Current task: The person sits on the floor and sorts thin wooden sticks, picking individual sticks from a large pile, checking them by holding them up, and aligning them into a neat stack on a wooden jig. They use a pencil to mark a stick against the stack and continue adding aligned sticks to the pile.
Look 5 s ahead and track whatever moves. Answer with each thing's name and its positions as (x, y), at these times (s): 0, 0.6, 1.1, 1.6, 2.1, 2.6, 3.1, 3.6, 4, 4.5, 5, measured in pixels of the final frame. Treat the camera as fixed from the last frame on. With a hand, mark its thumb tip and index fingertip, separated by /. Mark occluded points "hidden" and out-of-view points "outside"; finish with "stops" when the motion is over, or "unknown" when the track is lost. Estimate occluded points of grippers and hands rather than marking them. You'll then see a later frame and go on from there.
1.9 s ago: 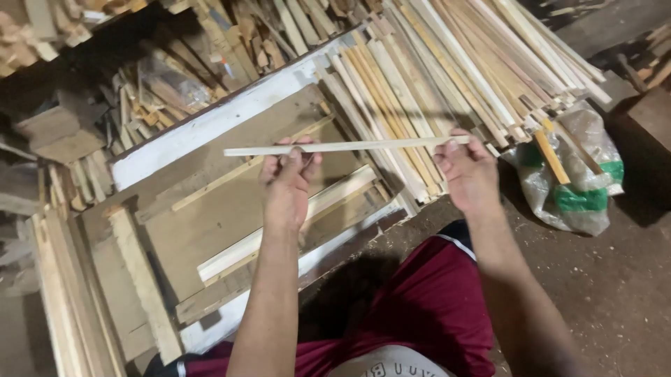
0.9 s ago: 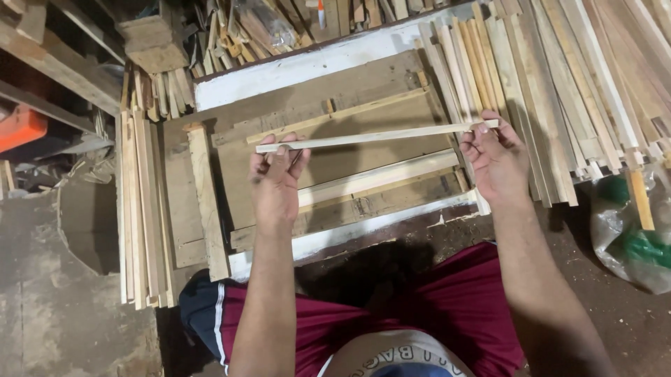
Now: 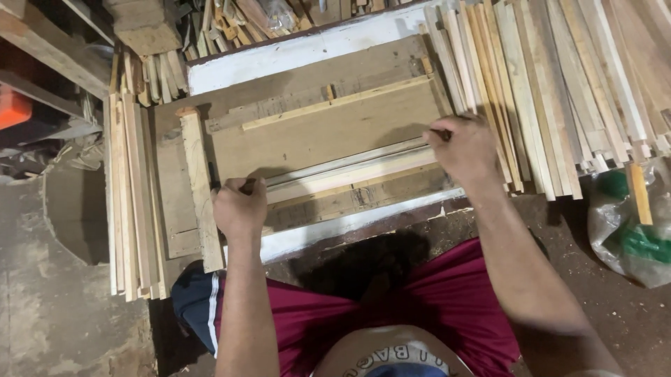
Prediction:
pale greyish wooden stick: (341, 163) (359, 166) stops
pinkish wooden stick: hidden hidden hidden hidden (497, 111) (505, 131) (475, 130) (368, 139) (344, 149) (343, 154) (356, 159)
left hand: (263, 181)/(248, 185) (267, 190)/(256, 187) (348, 162)/(340, 148) (511, 178)/(508, 162) (493, 102)/(481, 106) (393, 99)/(391, 86) (343, 115)/(340, 104) (255, 152)/(255, 152) (248, 164)/(243, 166) (254, 173)/(246, 177) (263, 183)/(255, 180)
right hand: (426, 135)/(429, 128) (391, 155)/(390, 152) (539, 149)/(544, 141) (579, 183)/(589, 184) (566, 189)/(582, 176) (619, 165)/(638, 147) (594, 140)/(600, 125) (477, 117)/(477, 123) (436, 119)/(441, 119) (368, 146)/(366, 141) (387, 151)/(385, 147)

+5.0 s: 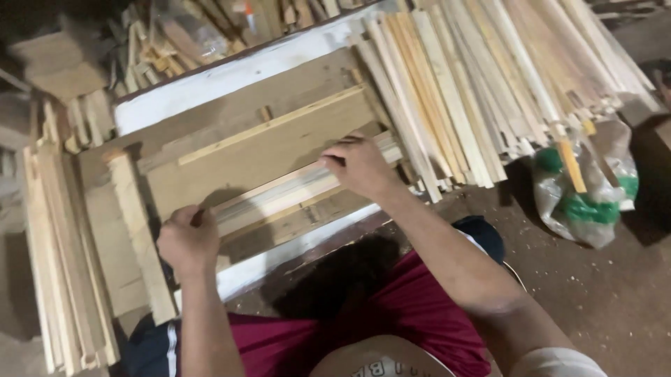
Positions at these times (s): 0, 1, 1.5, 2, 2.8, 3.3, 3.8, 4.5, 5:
cream wooden stick: hidden (484, 94) (396, 121) (421, 120) (257, 160) (265, 169) (329, 167) stops
tan wooden stick: hidden hidden hidden hidden hidden hidden hidden (466, 88) (387, 107)
left hand: (208, 214)/(200, 213) (392, 149)/(386, 142) (392, 105)/(390, 97) (294, 117)/(289, 126) (170, 171)/(160, 171) (194, 200)/(190, 202) (231, 184)/(212, 179) (407, 150)/(402, 142) (427, 122)/(419, 120)
right hand: (325, 161)/(322, 157) (508, 156)/(511, 161) (482, 171)/(481, 159) (517, 113)/(517, 98) (311, 146)/(305, 136) (300, 163)/(297, 153) (356, 133)/(351, 121) (498, 165)/(503, 163) (470, 182)/(474, 169)

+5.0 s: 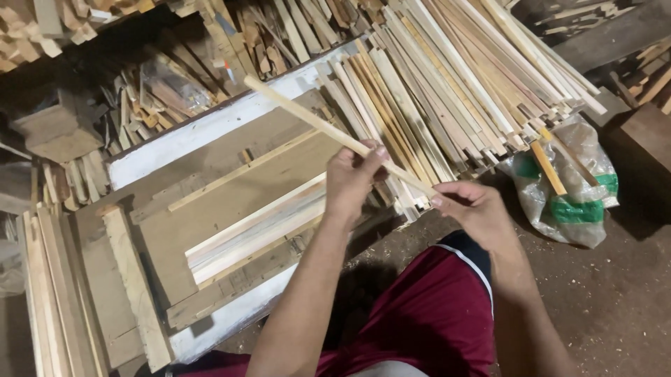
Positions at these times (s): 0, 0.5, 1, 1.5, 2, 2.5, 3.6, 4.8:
tan wooden stick: (346, 140) (361, 153) (357, 157) (321, 132) (260, 185) (259, 195) (265, 193) (265, 193)
left hand: (380, 151)/(375, 149) (277, 148)/(271, 136) (263, 171)/(252, 161) (310, 183)/(309, 171) (183, 208)/(168, 209) (177, 242)/(172, 243) (396, 166)/(385, 144) (390, 119)/(388, 105)
right hand: (432, 201)/(436, 188) (473, 157)/(480, 136) (449, 142)/(448, 128) (344, 149)/(329, 139) (322, 169)/(319, 162) (290, 180)/(290, 175) (442, 167)/(445, 161) (453, 173)/(442, 176)

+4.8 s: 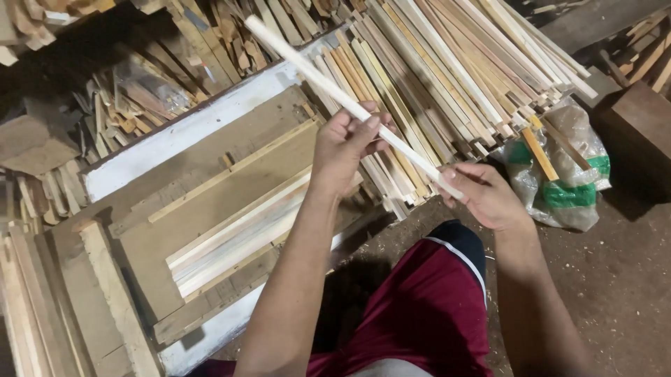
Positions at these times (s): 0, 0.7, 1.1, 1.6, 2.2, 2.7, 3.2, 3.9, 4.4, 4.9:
whitish wooden stick: (359, 111) (379, 140) (441, 115) (275, 174) (226, 195) (224, 199) (231, 194) (242, 195) stops
cream stick with dark marks: hidden hidden hidden hidden hidden hidden hidden hidden (392, 122) (346, 138)
left hand: (376, 120)/(374, 105) (284, 141)/(276, 130) (355, 179)/(347, 180) (239, 153)/(232, 141) (151, 240)/(137, 240) (150, 251)/(152, 242) (160, 253)/(163, 242) (359, 167)/(357, 155) (398, 150)/(380, 135) (275, 124)/(273, 108)
right hand: (446, 172)/(435, 176) (500, 131)/(500, 119) (423, 123)/(419, 110) (349, 182)/(337, 165) (275, 181)/(266, 169) (265, 183)/(262, 177) (274, 179)/(272, 172) (421, 180)/(430, 166) (438, 175)/(432, 175) (463, 163)/(456, 153)

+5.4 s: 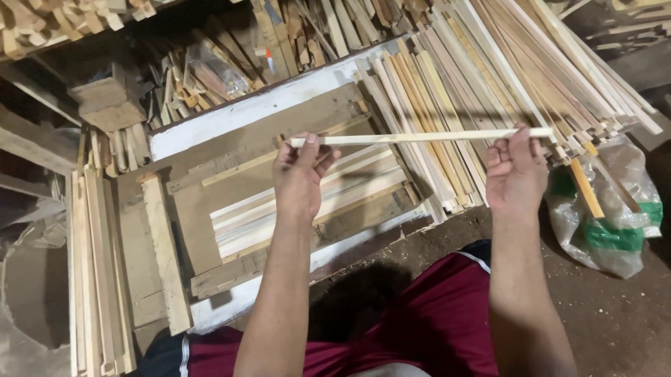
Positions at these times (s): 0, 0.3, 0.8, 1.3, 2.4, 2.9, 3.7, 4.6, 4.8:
cream stick with dark marks: (421, 137) (439, 86) (305, 154) (292, 171) stops
light peach wooden stick: hidden hidden hidden hidden hidden (430, 134) (381, 147) (302, 162) (291, 165)
left hand: (309, 136)/(307, 135) (368, 175)/(370, 185) (225, 163)/(211, 161) (207, 200)/(195, 207) (342, 176)/(334, 163) (422, 177)/(416, 169) (307, 132)/(300, 121) (210, 198)/(207, 197) (213, 205)/(209, 200)
right hand: (525, 130)/(520, 125) (418, 110)/(411, 99) (339, 158)/(335, 145) (308, 170)/(307, 163) (443, 180)/(445, 177) (466, 182)/(466, 183) (481, 164)/(488, 154) (374, 134)/(379, 121) (364, 132)/(366, 124)

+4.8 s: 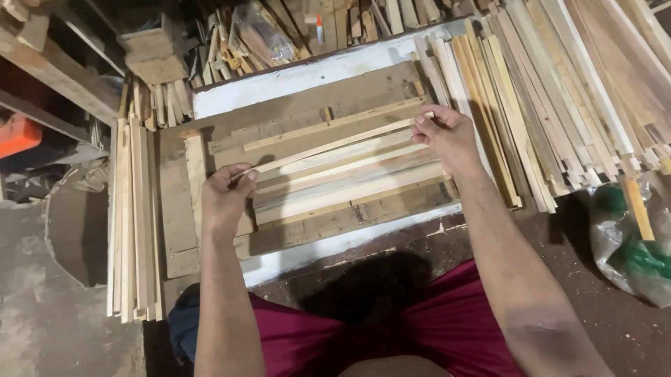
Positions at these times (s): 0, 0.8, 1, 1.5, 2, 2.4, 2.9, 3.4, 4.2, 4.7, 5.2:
light peach wooden stick: (338, 143) (365, 109) (348, 143) (326, 137) (330, 134) (382, 60) (344, 122) (333, 140) (333, 145) (341, 152) (341, 152)
left hand: (252, 174)/(249, 168) (362, 190)/(356, 191) (280, 122)/(282, 113) (247, 149)/(227, 159) (230, 150)/(227, 146) (322, 141)/(290, 106) (249, 173)/(254, 155) (246, 175)/(257, 164) (257, 176)/(253, 172) (374, 163)/(363, 138) (526, 193)/(524, 175)
right hand: (420, 118)/(423, 109) (363, 119)/(360, 115) (361, 157)/(349, 143) (354, 136)/(354, 129) (355, 137)/(356, 130) (365, 79)/(364, 72) (400, 93)/(395, 102) (362, 132)/(362, 128) (373, 135)/(373, 129) (573, 143)/(577, 135) (603, 177)/(608, 172)

